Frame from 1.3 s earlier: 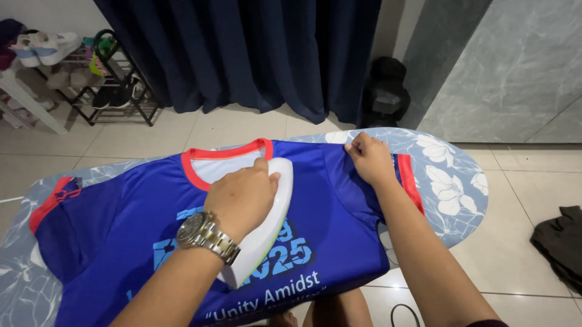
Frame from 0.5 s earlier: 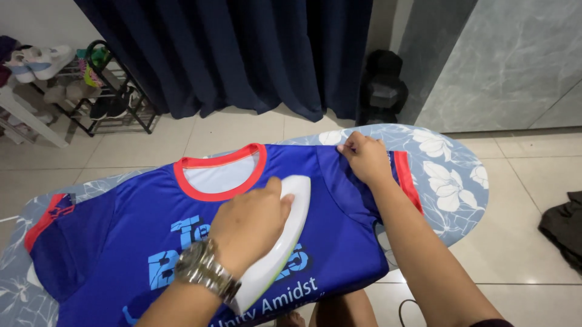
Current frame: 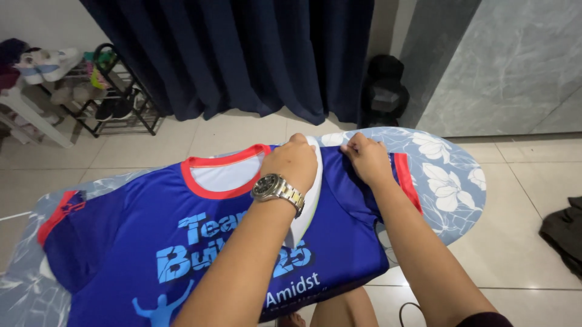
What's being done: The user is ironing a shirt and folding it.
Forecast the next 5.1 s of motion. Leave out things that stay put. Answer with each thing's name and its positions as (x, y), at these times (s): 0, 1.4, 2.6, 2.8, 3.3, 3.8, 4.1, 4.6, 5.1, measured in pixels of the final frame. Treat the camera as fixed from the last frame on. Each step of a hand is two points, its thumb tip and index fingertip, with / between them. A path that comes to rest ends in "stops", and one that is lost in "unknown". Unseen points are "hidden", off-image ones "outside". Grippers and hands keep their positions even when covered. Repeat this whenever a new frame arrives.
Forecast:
white clothes iron: (302, 193) (271, 188) (271, 231) (285, 215) (272, 197) (283, 179) (264, 233) (278, 269) (312, 262)
blue printed T-shirt with red trim: (218, 240) (224, 237) (218, 240) (219, 238) (221, 240) (219, 239) (220, 242) (220, 254) (232, 241)
left hand: (312, 147)/(298, 148) (279, 143)/(265, 147) (291, 188)/(276, 190) (303, 171)/(287, 172) (283, 156)/(270, 154) (290, 132)/(279, 134) (282, 191)/(267, 189) (310, 249)/(299, 231) (352, 248)/(340, 228)
right hand: (341, 147)/(352, 147) (341, 148)/(351, 148) (340, 147)/(351, 148) (341, 148)/(352, 148) (342, 148)/(352, 148) (341, 146)/(352, 146) (341, 146)/(352, 147) (408, 147)/(405, 144) (421, 188)/(418, 185)

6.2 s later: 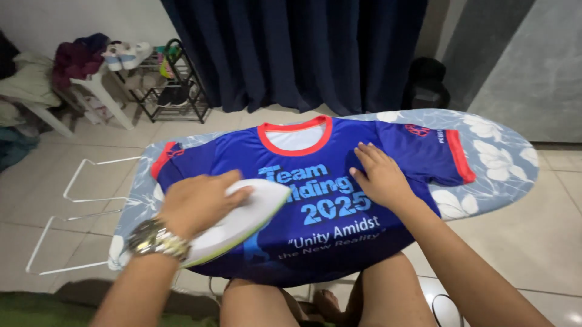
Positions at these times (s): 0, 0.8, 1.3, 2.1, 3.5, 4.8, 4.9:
white clothes iron: (229, 220) (243, 194) (233, 190) (195, 246) (208, 229) (276, 209) (267, 211)
left hand: (251, 191)/(235, 192) (253, 144)/(235, 146) (237, 139)/(221, 145) (208, 190)/(188, 196) (214, 209)/(195, 203) (288, 195)/(267, 188) (283, 195)/(264, 186)

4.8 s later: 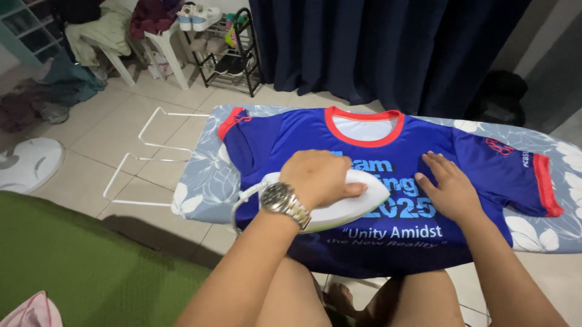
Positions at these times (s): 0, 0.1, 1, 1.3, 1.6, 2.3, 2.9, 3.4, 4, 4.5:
white clothes iron: (327, 202) (318, 202) (142, 226) (146, 182) (168, 162) (159, 159) stops
blue printed T-shirt with red trim: (368, 189) (368, 189) (368, 189) (368, 189) (368, 189) (368, 189) (364, 201) (366, 182) (361, 157) (357, 161)
left hand: (360, 191)/(336, 179) (355, 190)/(333, 176) (155, 189)/(137, 196) (145, 157)/(122, 154) (162, 136)/(146, 133) (260, 176)/(237, 181) (254, 162)/(256, 162) (249, 99)/(249, 99) (274, 87)/(266, 85) (265, 95)/(249, 98)
right hand: (417, 176)/(425, 155) (417, 176)/(425, 154) (273, 170)/(276, 151) (273, 167)/(275, 152) (282, 166)/(282, 150) (411, 172)/(415, 168) (497, 177)/(488, 172) (503, 109)/(511, 102) (451, 105)/(465, 96) (444, 116)/(458, 117)

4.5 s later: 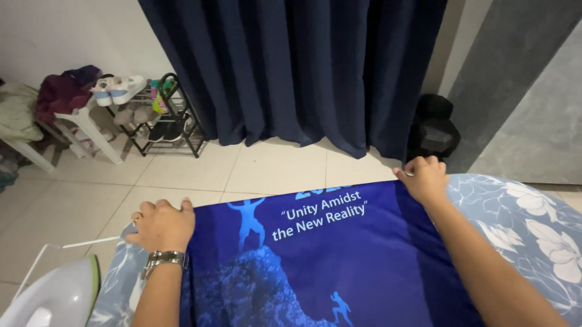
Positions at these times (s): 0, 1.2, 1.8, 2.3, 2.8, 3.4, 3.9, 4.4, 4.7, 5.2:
blue printed T-shirt with red trim: (314, 254) (323, 289) outside outside outside outside outside outside outside outside
left hand: (183, 200)/(164, 206) outside/(169, 321) outside outside outside outside outside outside outside outside
right hand: (394, 172)/(409, 169) (446, 263)/(464, 268) (528, 313)/(505, 307) outside outside outside outside outside outside outside

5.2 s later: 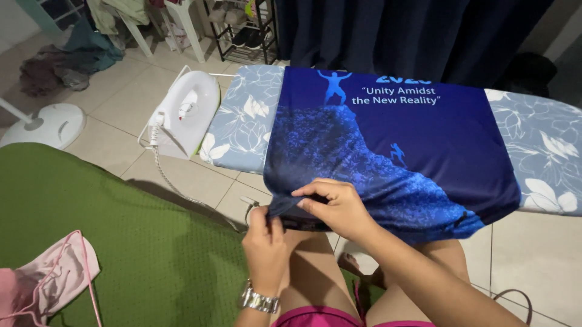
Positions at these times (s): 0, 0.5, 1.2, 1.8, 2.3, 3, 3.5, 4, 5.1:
white clothes iron: (185, 113) (185, 113) (185, 113) (185, 113) (185, 113) (185, 113) (185, 113) (185, 113) (285, 101)
blue printed T-shirt with red trim: (387, 149) (388, 151) (378, 155) (372, 156) (371, 163) (376, 160) (365, 156) stops
left hand: (276, 216)/(272, 208) (255, 233)/(251, 215) (251, 157)/(246, 155) (263, 147)/(249, 145) (262, 169)/(240, 162) (325, 99)/(305, 81) (325, 82)/(313, 65) (259, 73)/(242, 57) (297, 71)/(286, 57)
right hand: (303, 203)/(297, 193) (296, 230)/(295, 224) (525, 179)/(539, 186) (529, 193)/(540, 189) (518, 217)/(532, 211) (448, 121)/(463, 104) (452, 98)/(467, 86) (426, 90)/(443, 69) (427, 112)/(438, 97)

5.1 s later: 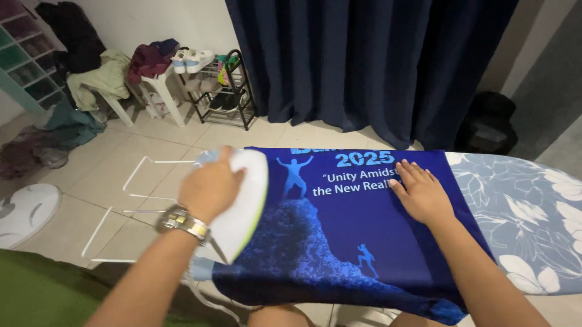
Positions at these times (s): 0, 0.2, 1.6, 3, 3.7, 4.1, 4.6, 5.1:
white clothes iron: (232, 205) (242, 210) (237, 183) (232, 231) (264, 192) (257, 236) (285, 182) (276, 232)
left hand: (242, 170)/(231, 154) (253, 176)/(246, 164) (244, 150)/(237, 139) (241, 195)/(233, 171) (276, 157)/(266, 142) (271, 198)/(264, 174) (299, 147)/(289, 132) (296, 193)/(286, 171)

